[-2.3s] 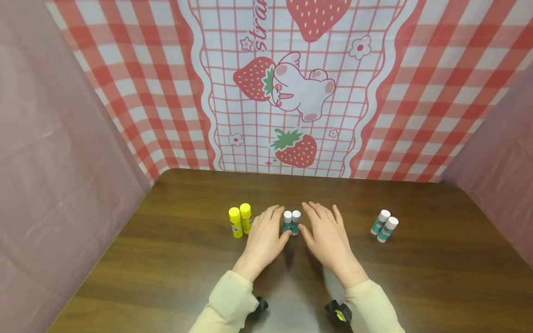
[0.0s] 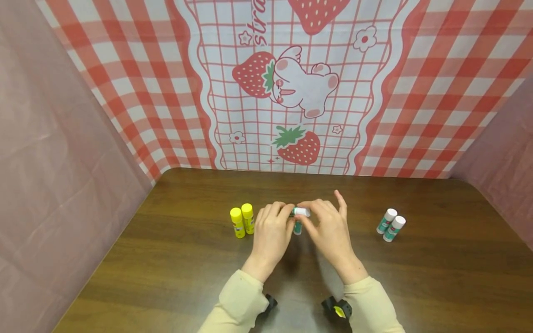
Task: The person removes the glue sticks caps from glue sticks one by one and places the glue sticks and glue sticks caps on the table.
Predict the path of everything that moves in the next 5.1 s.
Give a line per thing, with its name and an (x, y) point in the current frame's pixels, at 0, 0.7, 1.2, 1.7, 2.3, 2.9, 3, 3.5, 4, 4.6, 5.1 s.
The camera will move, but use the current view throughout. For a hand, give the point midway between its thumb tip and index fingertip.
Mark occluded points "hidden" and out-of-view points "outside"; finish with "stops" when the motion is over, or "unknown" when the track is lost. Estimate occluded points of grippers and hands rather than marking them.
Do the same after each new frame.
small green and white glue stick: (293, 212) (293, 210) (290, 206) (287, 204) (289, 201) (291, 202) stops
white glue stick cap: (304, 212) (306, 209) (309, 205) (311, 198) (310, 199) (307, 207) stops
left hand: (300, 211) (299, 208) (297, 203) (296, 201) (296, 199) (298, 201) (298, 201) (299, 200) (298, 200) (293, 204) (302, 222)
right hand: (303, 212) (305, 209) (308, 204) (311, 195) (310, 196) (308, 205) (309, 206) (308, 209) (307, 210) (319, 202) (301, 207)

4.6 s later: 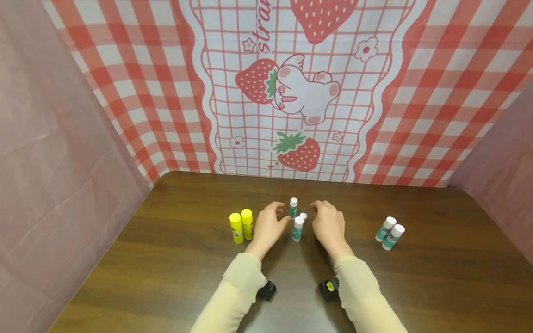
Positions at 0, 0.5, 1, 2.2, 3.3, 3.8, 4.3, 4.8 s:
small green and white glue stick: (297, 233) (298, 231) (295, 228) (291, 225) stops
left hand: (292, 210) (301, 228) (304, 227) (305, 223) stops
right hand: (319, 209) (300, 213) (299, 222) (306, 219) stops

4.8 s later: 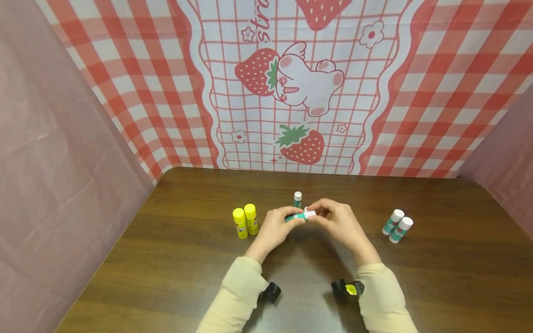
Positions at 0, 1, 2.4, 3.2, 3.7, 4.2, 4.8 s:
left hand: (309, 215) (307, 212) (308, 212) (310, 213) (306, 211) (301, 209) (303, 205)

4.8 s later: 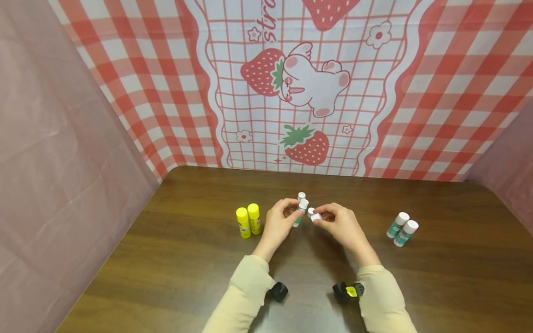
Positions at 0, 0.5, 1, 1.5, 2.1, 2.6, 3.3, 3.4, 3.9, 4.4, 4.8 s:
yellow glue stick: (255, 222) (255, 222) (255, 222) (255, 222) (255, 222) (255, 222) (255, 223) (255, 223) (257, 223) (259, 214) (266, 212)
yellow glue stick cap: (253, 209) (253, 209) (253, 209) (253, 209) (253, 209) (253, 209) (253, 210) (253, 209) (257, 211) (264, 207) (279, 209)
left hand: (307, 206) (303, 208) (304, 210) (304, 212) (301, 213) (290, 198) (259, 214) (259, 214) (262, 214) (266, 212) (276, 210)
right hand: (318, 215) (320, 217) (318, 219) (316, 219) (318, 217) (317, 207) (272, 208) (267, 209) (262, 209) (267, 208) (285, 209)

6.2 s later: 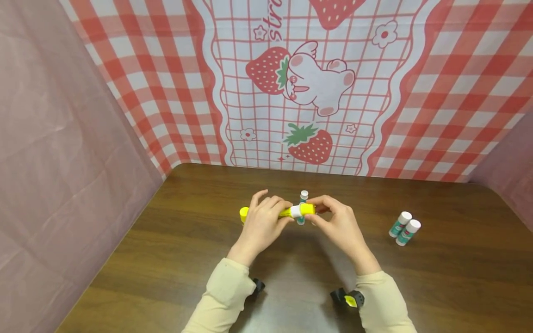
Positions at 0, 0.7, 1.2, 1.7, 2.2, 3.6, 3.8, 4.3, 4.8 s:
yellow glue stick: (286, 213) (290, 215) (297, 223) (300, 226) stops
yellow glue stick cap: (307, 209) (311, 208) (317, 208) (321, 224) (319, 228) stops
left hand: (296, 213) (301, 214) (303, 216) (306, 219) (306, 220) (305, 220) (301, 215) (266, 199) (253, 226)
right hand: (311, 210) (314, 208) (321, 207) (324, 222) (323, 227) (323, 228) (324, 226) (322, 214) (280, 206)

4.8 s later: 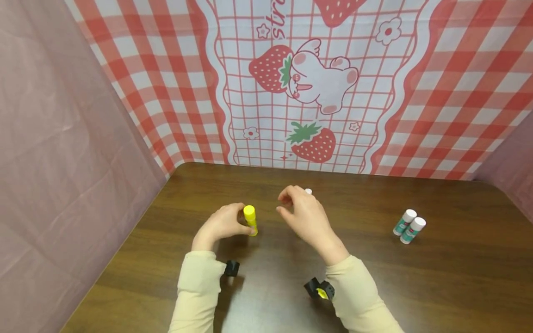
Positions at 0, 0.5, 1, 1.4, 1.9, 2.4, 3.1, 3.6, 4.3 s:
yellow glue stick: (251, 220) (252, 221) (258, 220) (261, 218) (269, 213) (278, 212) (284, 215) (287, 217) (290, 218)
left hand: (257, 224) (259, 226) (264, 226) (266, 223) (271, 217) (281, 216) (288, 220) (289, 221) (291, 221)
right hand: (284, 204) (264, 214) (263, 216) (271, 216) (280, 213) (291, 211) (297, 215) (300, 216) (303, 216)

